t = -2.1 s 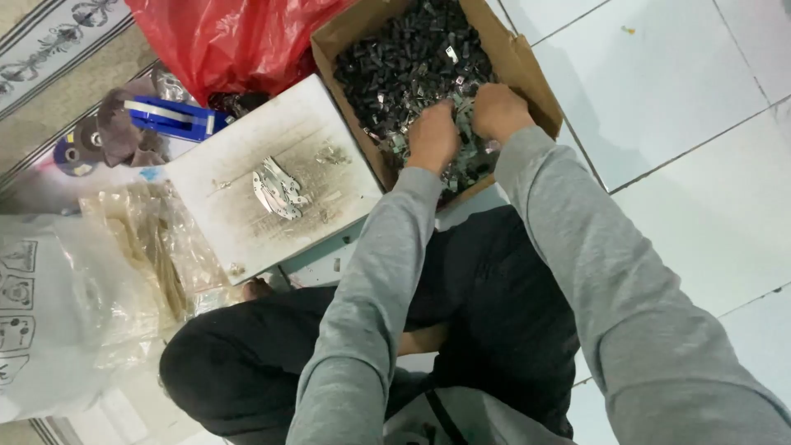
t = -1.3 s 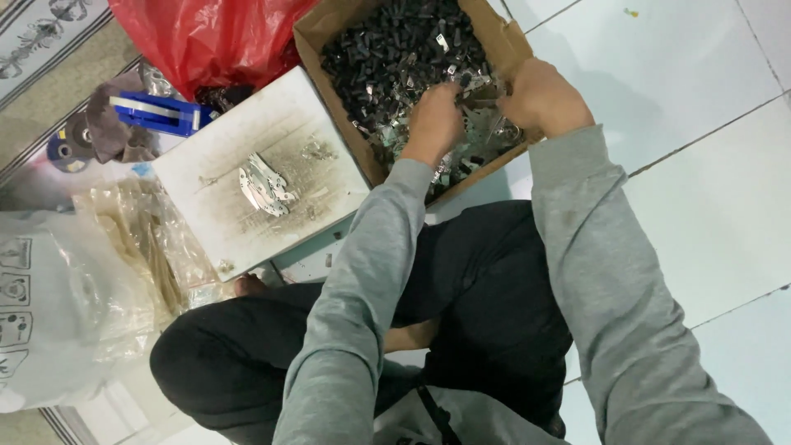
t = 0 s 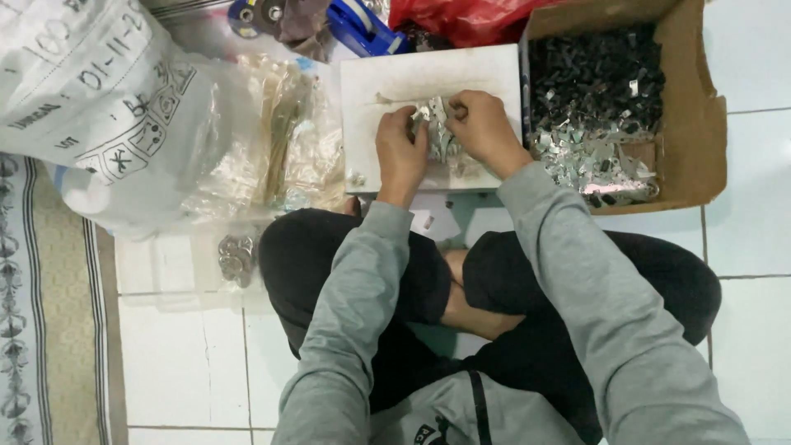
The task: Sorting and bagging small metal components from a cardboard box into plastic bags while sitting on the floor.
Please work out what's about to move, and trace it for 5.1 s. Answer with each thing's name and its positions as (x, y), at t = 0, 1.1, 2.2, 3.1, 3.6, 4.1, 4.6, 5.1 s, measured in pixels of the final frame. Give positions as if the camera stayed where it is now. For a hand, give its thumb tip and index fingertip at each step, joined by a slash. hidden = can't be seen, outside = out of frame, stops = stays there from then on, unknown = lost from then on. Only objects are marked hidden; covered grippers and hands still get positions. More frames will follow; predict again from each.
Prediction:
small clear plastic bag: hidden (259, 136) (313, 114) (382, 163) (398, 154) (393, 152) (379, 129) (378, 108)
left hand: (418, 122)/(412, 111) (272, 147)/(244, 142) (297, 121)/(312, 112) (377, 163)/(371, 153) (408, 192)/(401, 176) (397, 180)/(399, 177) (358, 133)/(362, 119) (392, 136)/(393, 141)
right hand: (452, 121)/(450, 106) (429, 149)/(441, 114) (441, 162)/(426, 148) (407, 187)/(408, 186) (417, 149)/(425, 173) (407, 167)/(423, 174) (419, 163)/(420, 158) (412, 135)/(441, 112)

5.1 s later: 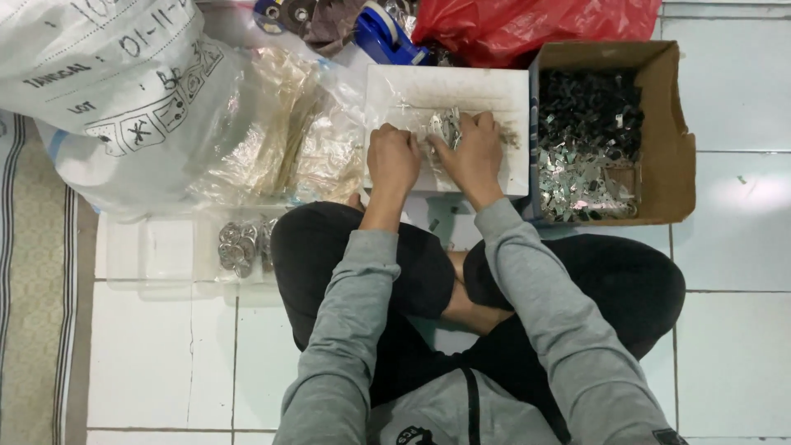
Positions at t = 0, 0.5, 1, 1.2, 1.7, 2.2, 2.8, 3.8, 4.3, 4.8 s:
small clear plastic bag: (398, 111) (391, 110) (391, 105) (390, 106) (399, 104) (390, 102) (395, 99) (400, 102) (412, 95) (408, 69)
left hand: (409, 139)/(409, 143) (409, 131)/(407, 132) (410, 127)/(411, 128) (410, 125)/(410, 124) (424, 134)/(428, 117) (428, 148)/(420, 130) (423, 129)/(424, 129) (421, 129)/(424, 126) (440, 130)/(447, 127) (413, 112)/(420, 96)
right hand: (432, 138)/(460, 121) (442, 134)/(463, 119) (456, 126)/(465, 117) (460, 122)/(472, 116) (434, 125)/(445, 113) (460, 137)/(468, 124) (467, 155)/(470, 143) (467, 123)/(466, 123) (453, 133)/(448, 124) (437, 125)/(433, 81)

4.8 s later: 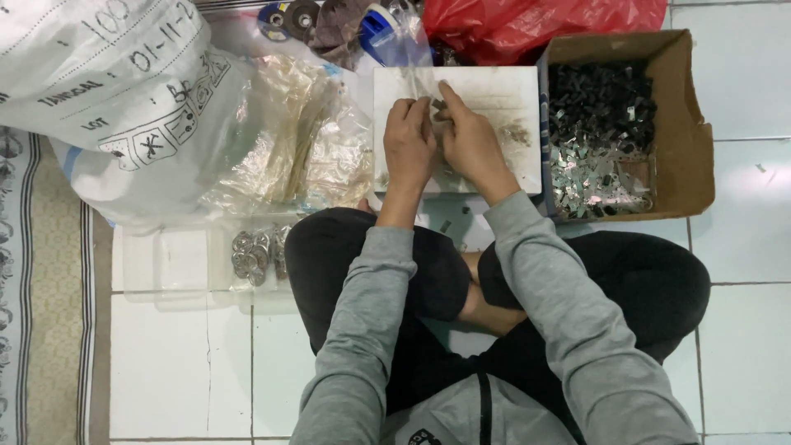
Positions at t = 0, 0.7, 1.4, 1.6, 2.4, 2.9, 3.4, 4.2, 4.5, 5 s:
small clear plastic bag: (415, 72) (413, 76) (427, 90) (426, 78) (431, 90) (428, 89) (429, 90) (426, 83) stops
left hand: (421, 115)/(429, 98) (429, 126)/(428, 120) (446, 146)/(449, 144) (411, 107)/(413, 98) (434, 120)/(435, 112) (450, 124)/(453, 115) (452, 130)/(456, 117) (442, 123)/(445, 108) (438, 108)/(439, 99) (431, 105)/(433, 98)
right hand: (446, 126)/(441, 83) (451, 130)/(443, 112) (480, 161)/(483, 139) (483, 147)/(498, 130) (466, 142)/(469, 134) (476, 151)/(481, 136) (463, 124)/(466, 118) (462, 126)/(466, 99) (479, 140)/(486, 121) (447, 134)/(453, 127)

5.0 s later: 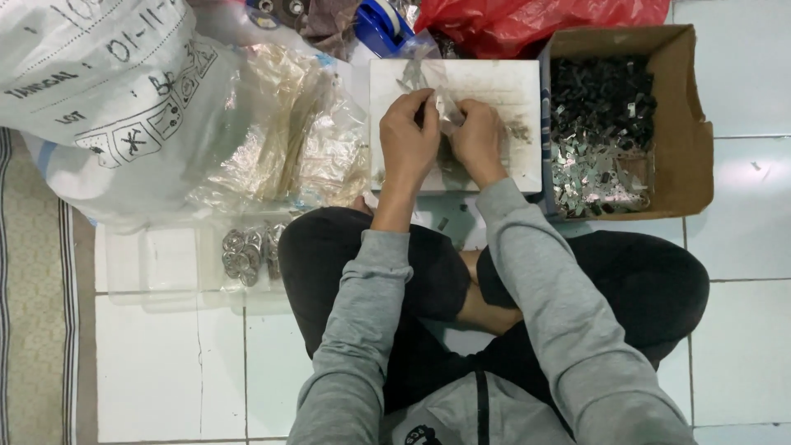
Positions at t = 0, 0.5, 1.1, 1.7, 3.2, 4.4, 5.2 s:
bunch of flat silver metal pieces: (465, 138) (465, 138) (465, 138) (465, 138) (465, 138) (465, 138) (458, 108)
small clear plastic bag: (425, 74) (420, 76) (423, 78) (419, 68) (424, 81) (431, 83) (448, 96)
left hand: (430, 98)/(432, 90) (434, 105)/(436, 96) (445, 110)/(447, 101) (426, 96)/(429, 81) (443, 112)/(447, 103) (441, 101)/(428, 81) (448, 116)/(445, 106)
right hand: (445, 127)/(451, 120) (458, 128)/(458, 118) (466, 153)/(472, 145) (482, 113)/(487, 101) (467, 149)/(473, 140) (465, 72)/(454, 62) (475, 159)/(466, 144)

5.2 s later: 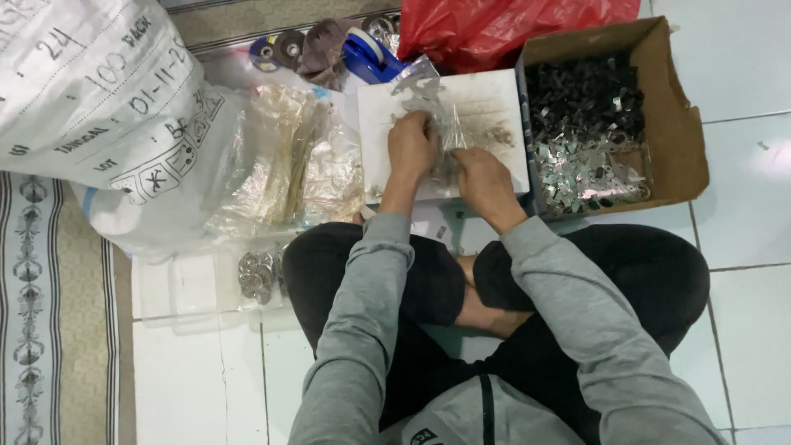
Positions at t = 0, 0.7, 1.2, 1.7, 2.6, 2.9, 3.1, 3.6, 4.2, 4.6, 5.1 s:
bunch of flat silver metal pieces: (435, 121) (436, 122) (436, 122) (436, 122) (436, 132) (437, 134) (437, 137) (430, 128) stops
small clear plastic bag: (429, 111) (437, 124) (437, 126) (439, 133) (436, 135) (437, 135) (437, 139) (431, 130) (435, 137) stops
left hand: (431, 130)/(428, 121) (440, 143)/(419, 108) (437, 169)/(441, 162) (435, 175)/(436, 184) (431, 178)/(433, 170) (431, 152)/(431, 160) (427, 150)/(426, 159) (454, 165)/(450, 143) (470, 178)/(458, 147) (468, 178)/(456, 150) (462, 170)/(458, 148)
right hand: (460, 167)/(452, 154) (466, 181)/(460, 156) (466, 159)/(463, 154) (463, 162)/(459, 156) (459, 165)/(451, 160) (461, 145)/(458, 148) (459, 145)/(461, 151) (459, 138)/(467, 131) (391, 61)/(390, 57) (390, 63)/(398, 71) (397, 64)/(405, 76)

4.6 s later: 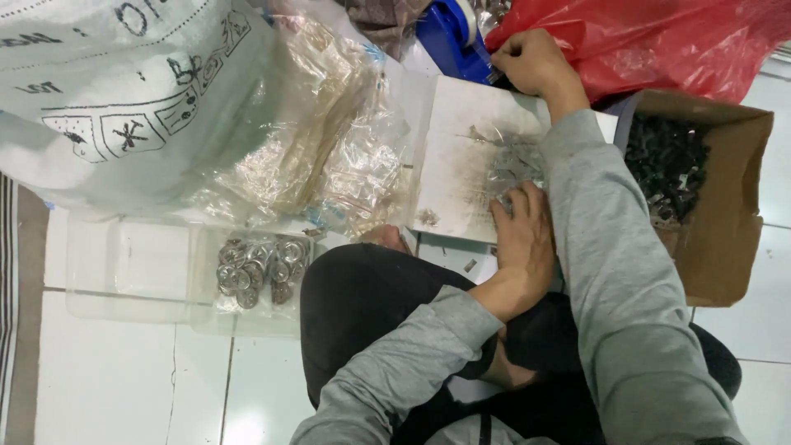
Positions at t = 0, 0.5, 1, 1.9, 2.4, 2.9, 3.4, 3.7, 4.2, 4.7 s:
bunch of flat silver metal pieces: (515, 164) (515, 164) (515, 164) (515, 164) (515, 164) (515, 164) (515, 164) (515, 164) (535, 149) (555, 174)
small clear plastic bag: (515, 167) (518, 170) (517, 165) (521, 163) (520, 160) (520, 158) (521, 159) (526, 163) (535, 153) (558, 176)
left hand: (542, 227)/(536, 190) (539, 217)/(540, 189) (541, 221)/(539, 186) (544, 234)/(542, 191) (554, 241)/(539, 201) (551, 241)/(537, 199) (551, 243)/(536, 200) (542, 221)/(544, 184) (537, 197)/(538, 186) (546, 174)/(547, 172)
right hand: (491, 55)/(495, 67) (503, 61)/(508, 80) (500, 81)/(512, 54) (575, 137)/(577, 135) (532, 170)/(535, 163) (529, 169)/(532, 163) (528, 167)/(553, 153) (573, 148)/(578, 143) (572, 195)/(572, 149) (563, 196)/(562, 178)

